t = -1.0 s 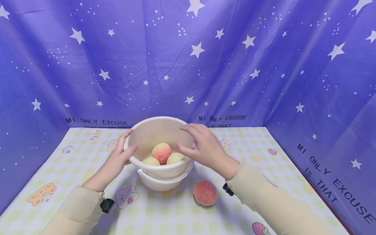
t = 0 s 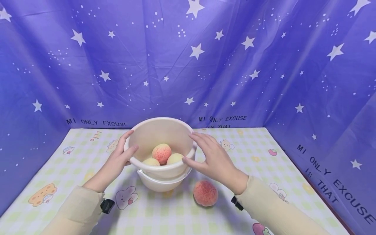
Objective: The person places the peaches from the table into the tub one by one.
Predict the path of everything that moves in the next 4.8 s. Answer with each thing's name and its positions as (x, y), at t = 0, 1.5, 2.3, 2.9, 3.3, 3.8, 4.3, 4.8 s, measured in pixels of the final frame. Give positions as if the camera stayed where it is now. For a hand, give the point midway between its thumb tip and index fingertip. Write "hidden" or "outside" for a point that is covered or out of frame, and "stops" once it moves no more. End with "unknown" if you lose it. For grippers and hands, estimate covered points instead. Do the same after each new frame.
right hand: (191, 147) (199, 158) (202, 165) (201, 171) (201, 174) (200, 179) (200, 182) (199, 184)

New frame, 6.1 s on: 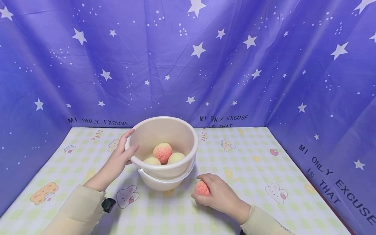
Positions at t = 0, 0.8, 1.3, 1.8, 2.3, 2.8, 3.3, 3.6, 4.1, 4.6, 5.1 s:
pink-red peach: (205, 192) (204, 191) (204, 191) (204, 191) (204, 190) (205, 189) (205, 189) (205, 189) (204, 185) (204, 182) (204, 179)
right hand: (199, 188) (199, 190) (200, 190) (200, 189) (200, 189) (201, 189) (201, 188) (200, 188) (200, 184) (199, 181) (200, 178)

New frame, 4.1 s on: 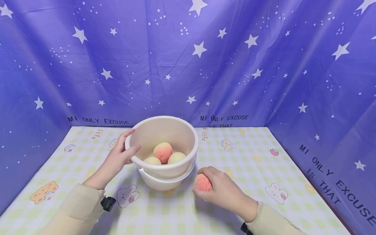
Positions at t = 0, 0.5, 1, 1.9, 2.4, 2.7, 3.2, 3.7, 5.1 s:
pink-red peach: (205, 185) (204, 182) (205, 179) (211, 166) (211, 163) (213, 161) (213, 158) (215, 154) (212, 141)
right hand: (200, 184) (199, 181) (201, 178) (206, 162) (207, 159) (209, 157) (210, 153) (212, 148) (208, 138)

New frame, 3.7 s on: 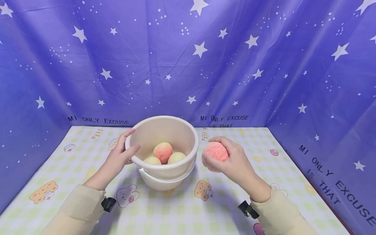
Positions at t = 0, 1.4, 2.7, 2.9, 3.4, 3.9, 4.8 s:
pink-red peach: (216, 154) (213, 142) (204, 140) (202, 139) (198, 137) (194, 135) (189, 133)
right hand: (212, 149) (209, 138) (199, 138) (198, 138) (195, 135) (191, 134) (185, 131)

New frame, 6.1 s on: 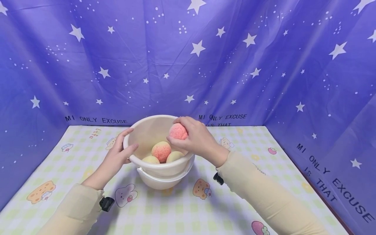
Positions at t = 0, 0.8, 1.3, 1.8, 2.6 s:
pink-red peach: (180, 134) (174, 134) (171, 136) (168, 137) (164, 136)
right hand: (176, 132) (170, 132) (167, 134) (164, 135) (160, 134)

